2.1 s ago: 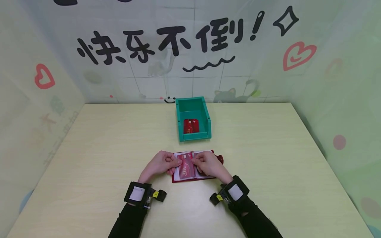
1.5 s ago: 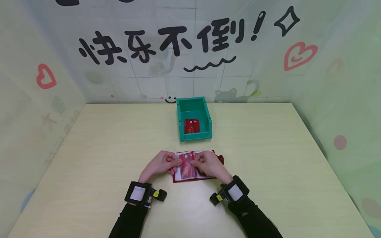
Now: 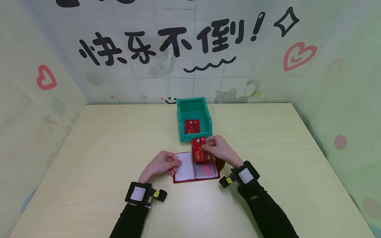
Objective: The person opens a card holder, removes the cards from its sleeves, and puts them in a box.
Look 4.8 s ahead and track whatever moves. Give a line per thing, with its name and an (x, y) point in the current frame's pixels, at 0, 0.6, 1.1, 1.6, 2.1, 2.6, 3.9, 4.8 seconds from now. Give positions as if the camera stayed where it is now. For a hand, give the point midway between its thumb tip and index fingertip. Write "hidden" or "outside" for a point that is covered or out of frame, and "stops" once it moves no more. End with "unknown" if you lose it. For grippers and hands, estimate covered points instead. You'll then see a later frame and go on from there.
red VIP card: (199, 150) (197, 126) (192, 121) (191, 126) stops
right hand: (199, 144) (196, 118) (190, 114) (189, 122) (190, 124) (188, 124) (201, 156) (204, 150)

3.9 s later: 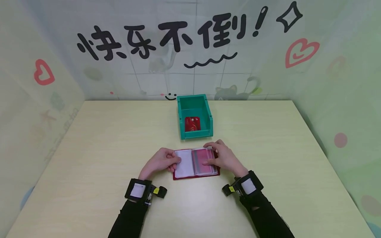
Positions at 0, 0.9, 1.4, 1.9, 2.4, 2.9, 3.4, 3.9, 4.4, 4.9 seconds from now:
red VIP card: (204, 161) (204, 161) (202, 160) (190, 160) (186, 163) (186, 164) (188, 163) (190, 162) (195, 161) (198, 161)
right hand: (201, 153) (204, 147) (202, 142) (190, 155) (189, 157) (192, 160) (193, 160) (192, 161) (197, 161) (199, 160)

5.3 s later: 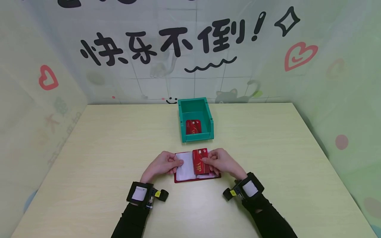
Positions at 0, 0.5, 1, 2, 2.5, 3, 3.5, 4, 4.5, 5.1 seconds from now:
red VIP card: (201, 161) (199, 154) (199, 140) (196, 121) (193, 124) (194, 127) stops
right hand: (202, 161) (201, 155) (200, 140) (194, 113) (192, 119) (192, 122) (191, 123) (195, 152) (203, 155) (202, 154)

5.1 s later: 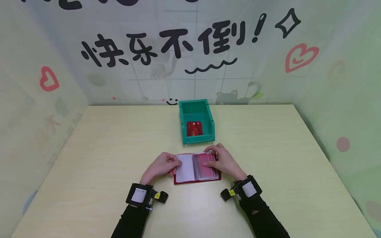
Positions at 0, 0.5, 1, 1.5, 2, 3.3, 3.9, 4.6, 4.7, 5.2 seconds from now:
red VIP card: (206, 165) (205, 166) (202, 164) (191, 163) (186, 168) (189, 167) (192, 166) (198, 165) (199, 165) (203, 162)
right hand: (202, 156) (205, 151) (204, 147) (191, 159) (190, 160) (192, 164) (194, 165) (199, 163) (200, 163) (204, 159)

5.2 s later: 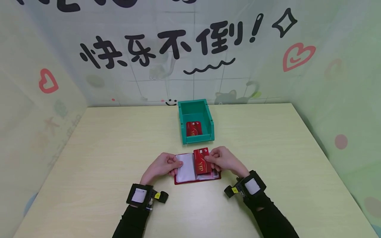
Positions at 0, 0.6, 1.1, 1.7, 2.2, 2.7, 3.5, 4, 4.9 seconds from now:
red VIP card: (202, 161) (199, 144) (199, 127) (195, 122) (193, 126) (194, 129) stops
right hand: (204, 159) (201, 144) (198, 122) (193, 115) (190, 122) (191, 128) (191, 133) (201, 157) (201, 156)

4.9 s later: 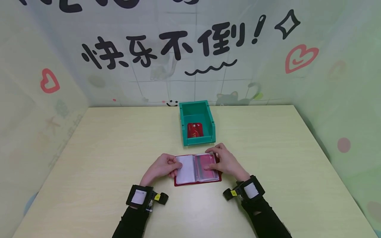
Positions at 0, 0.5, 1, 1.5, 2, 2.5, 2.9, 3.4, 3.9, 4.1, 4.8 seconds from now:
red VIP card: (206, 167) (206, 167) (205, 167) (202, 166) (189, 166) (187, 169) (187, 169) (188, 169) (190, 169) (190, 169) (193, 168)
right hand: (202, 158) (203, 157) (206, 153) (203, 149) (191, 161) (190, 163) (191, 165) (192, 166) (194, 165) stops

